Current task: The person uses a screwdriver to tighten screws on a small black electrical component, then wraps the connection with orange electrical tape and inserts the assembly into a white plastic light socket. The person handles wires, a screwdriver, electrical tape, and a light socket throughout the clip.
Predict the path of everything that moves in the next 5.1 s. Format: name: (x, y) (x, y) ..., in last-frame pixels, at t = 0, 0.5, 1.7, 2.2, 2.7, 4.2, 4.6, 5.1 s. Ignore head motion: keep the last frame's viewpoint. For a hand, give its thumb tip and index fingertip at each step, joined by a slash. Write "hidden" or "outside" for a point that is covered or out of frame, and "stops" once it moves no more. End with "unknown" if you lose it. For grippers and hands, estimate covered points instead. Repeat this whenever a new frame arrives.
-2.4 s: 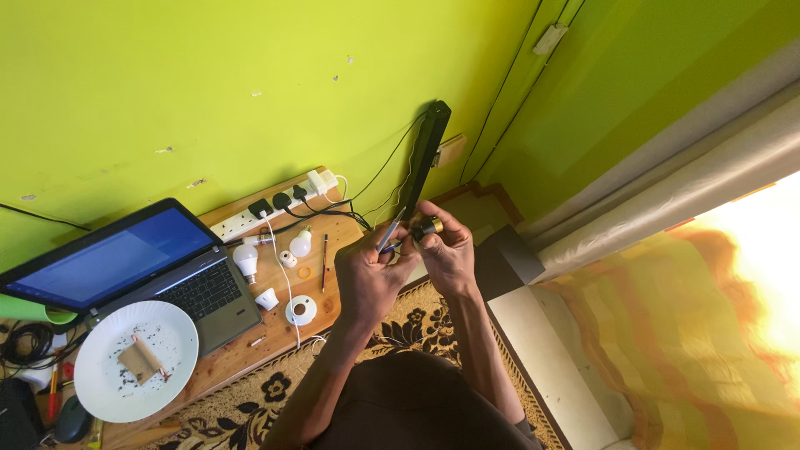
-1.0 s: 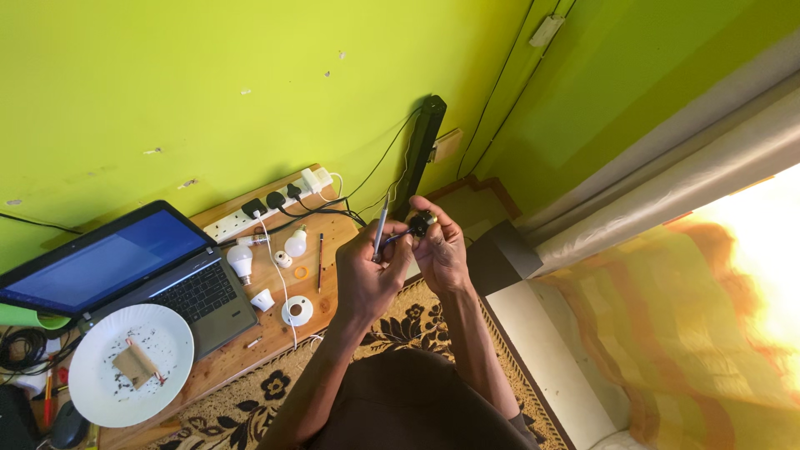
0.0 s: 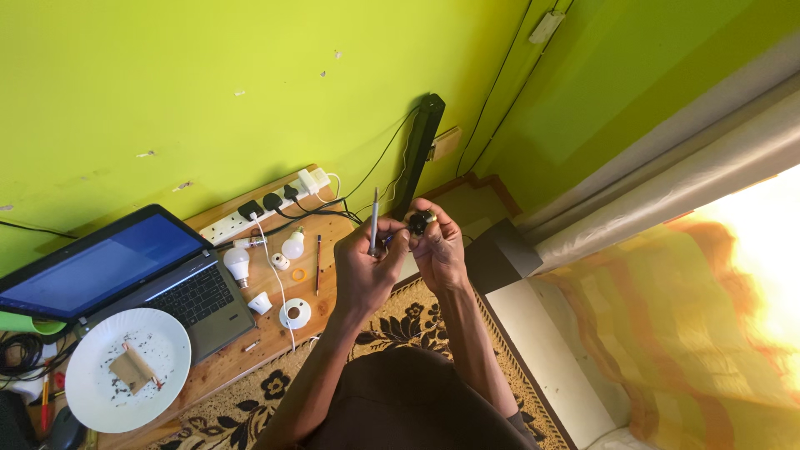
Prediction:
clear-handled screwdriver: (374, 225) (383, 228) (398, 242) (436, 264) stops
small black electrical component with wires: (420, 222) (417, 225) (445, 226) (462, 227) (468, 228) (471, 232) (477, 231) (481, 233)
left hand: (405, 233)/(405, 233) (409, 242)/(402, 236) (393, 269)/(388, 257) (434, 282)/(435, 254) (432, 285)/(437, 263) (426, 288)/(421, 280) (425, 283)/(409, 257) (425, 282)/(424, 269)
right hand: (436, 225)/(420, 207) (424, 232)/(416, 213) (465, 226)/(448, 216) (483, 229)/(465, 216) (488, 233)/(472, 218) (486, 244)/(477, 222) (492, 238)/(481, 222) (496, 241)/(485, 226)

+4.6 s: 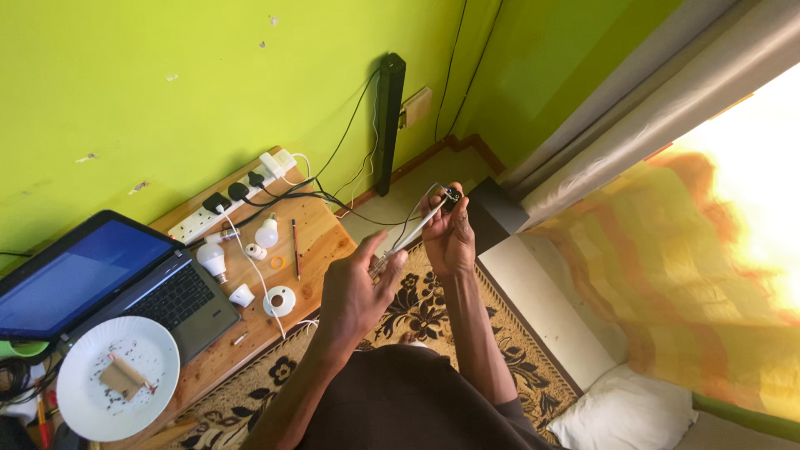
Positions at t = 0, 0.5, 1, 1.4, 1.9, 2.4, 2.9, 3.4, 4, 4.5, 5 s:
clear-handled screwdriver: (408, 239) (411, 240) (412, 237) (413, 238) (421, 243) (421, 246) (422, 246) stops
small black electrical component with wires: (450, 198) (454, 199) (456, 200) (461, 200) (463, 200) (464, 203) (464, 203) (469, 204) stops
left hand: (399, 258)/(382, 234) (398, 257)/(396, 244) (393, 262)/(394, 269) (397, 264)/(391, 239) (407, 273)/(403, 240) (409, 269)/(406, 241) (412, 269)/(410, 265) (402, 265)/(412, 279) (416, 272)/(424, 274) (418, 271)/(414, 258) (411, 275)/(413, 253)
right hand: (466, 203)/(454, 187) (470, 205)/(458, 190) (473, 206)/(460, 191) (477, 206)/(467, 191) (481, 206)/(470, 192) (481, 208)/(470, 193) (480, 209)/(468, 194) (485, 211)/(473, 196) stops

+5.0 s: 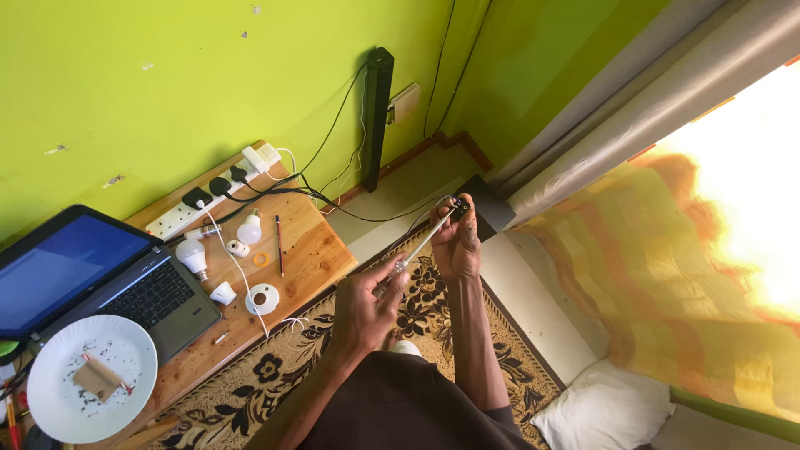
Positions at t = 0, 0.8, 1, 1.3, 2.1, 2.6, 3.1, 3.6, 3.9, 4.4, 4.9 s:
clear-handled screwdriver: (415, 251) (415, 252) (417, 254) (416, 259) (412, 255) (409, 254) (413, 258) (409, 257) (415, 261) (394, 259) (435, 266)
small black electrical component with wires: (460, 207) (459, 209) (457, 210) (457, 212) (454, 212) (452, 211) (455, 213) (453, 215) (456, 219) (427, 215) (475, 225)
left hand: (400, 275)/(403, 253) (402, 275)/(408, 266) (400, 276)/(418, 274) (396, 272)/(428, 287) (391, 270)/(404, 266) (395, 279)/(399, 262) (397, 273)/(416, 290) (395, 277)/(390, 254) (399, 278)/(403, 292) (383, 283)/(380, 268) (420, 280)/(433, 293)
right hand: (472, 216)/(464, 198) (474, 218)/(465, 199) (472, 221)/(464, 201) (471, 224)/(463, 203) (468, 220)/(459, 204) (466, 221)/(459, 202) (468, 228)/(460, 204) (461, 229)/(458, 206) (467, 224)/(462, 210) (439, 222)/(433, 206) (485, 236)/(479, 217)

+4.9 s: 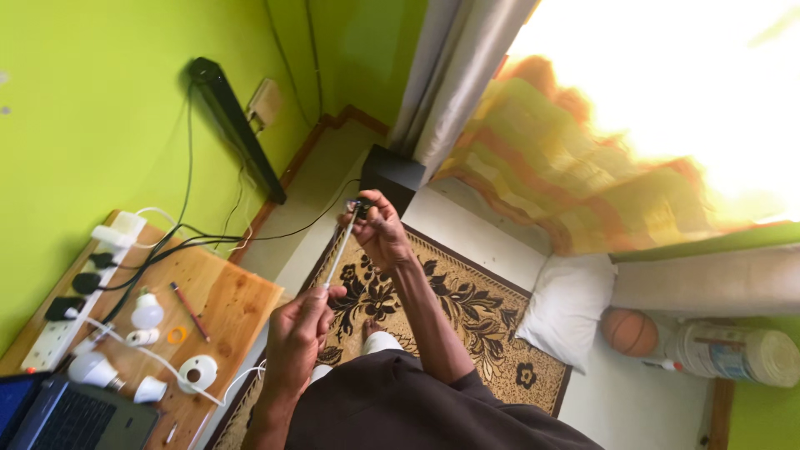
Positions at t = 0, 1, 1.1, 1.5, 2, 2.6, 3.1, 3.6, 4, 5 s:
clear-handled screwdriver: (332, 269) (322, 267) (320, 268) (320, 266) (301, 265) (298, 276) (291, 252) (287, 240) (286, 245) (276, 239)
small black electrical component with wires: (361, 207) (355, 208) (355, 208) (353, 208) (349, 208) (339, 231) (312, 257) (306, 258) (313, 251) (311, 250)
left hand: (321, 291)/(344, 295) (313, 298)/(321, 290) (309, 297)/(314, 286) (310, 300)/(301, 276) (299, 296)/(285, 276) (303, 304)/(306, 304) (297, 271)/(293, 260) (289, 264)/(287, 258) (290, 269)/(295, 275) (306, 274)/(300, 272)
right hand: (374, 215)/(364, 197) (369, 214)/(357, 196) (368, 216)/(356, 195) (365, 214)/(353, 196) (361, 219)/(354, 197) (354, 240)/(344, 223) (338, 248)/(314, 245) (326, 246)/(305, 254) (327, 243)/(312, 240) (316, 255)/(306, 239)

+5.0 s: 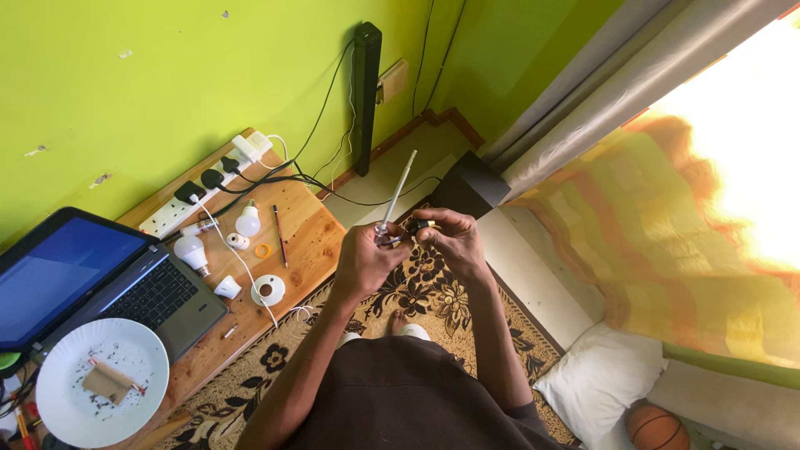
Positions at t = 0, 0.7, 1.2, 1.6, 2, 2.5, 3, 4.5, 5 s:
clear-handled screwdriver: (391, 206) (390, 205) (403, 206) (405, 202) (399, 200) (414, 207) (422, 215) (426, 212) (405, 204)
left hand: (407, 246)/(400, 242) (400, 227)/(398, 236) (407, 231)/(408, 238) (405, 224)/(404, 215) (397, 223)/(395, 213) (407, 229)/(412, 214) (414, 234)/(411, 224) stops
right hand: (424, 232)/(417, 215) (433, 224)/(423, 213) (436, 227)/(423, 217) (439, 223)/(417, 219) (432, 221)/(413, 216) (437, 229)/(412, 241) (436, 225)/(412, 220) (428, 231)/(420, 222) (439, 228)/(426, 221)

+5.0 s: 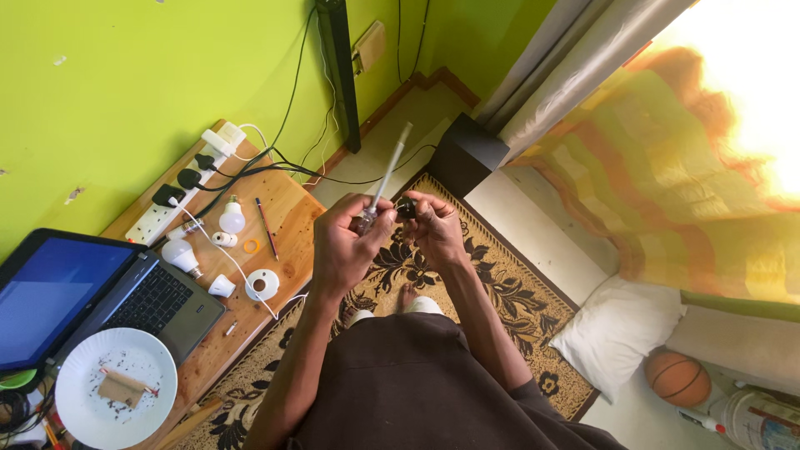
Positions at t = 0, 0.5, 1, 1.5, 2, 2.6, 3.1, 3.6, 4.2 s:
clear-handled screwdriver: (381, 185) (389, 180) (383, 182) (374, 184) (388, 188) (384, 185) (364, 169) (414, 225) (418, 225)
small black electrical component with wires: (406, 209) (396, 213) (402, 208) (395, 214) (397, 214) (397, 216) (399, 216) (452, 173) (454, 175)
left hand: (392, 212)/(392, 208) (387, 205)/(378, 206) (392, 214)/(389, 207) (380, 213)/(377, 208) (391, 218)/(380, 213) (391, 215)/(386, 214) (370, 197)/(368, 177) (399, 258)/(403, 229) (400, 259)/(410, 230)
right hand: (424, 206)/(411, 199) (406, 214)/(398, 202) (415, 208)/(403, 198) (409, 212)/(398, 201) (404, 217)/(395, 205) (408, 222)/(397, 207) (413, 210)/(400, 209) (466, 182)/(450, 169) (469, 184)/(452, 167)

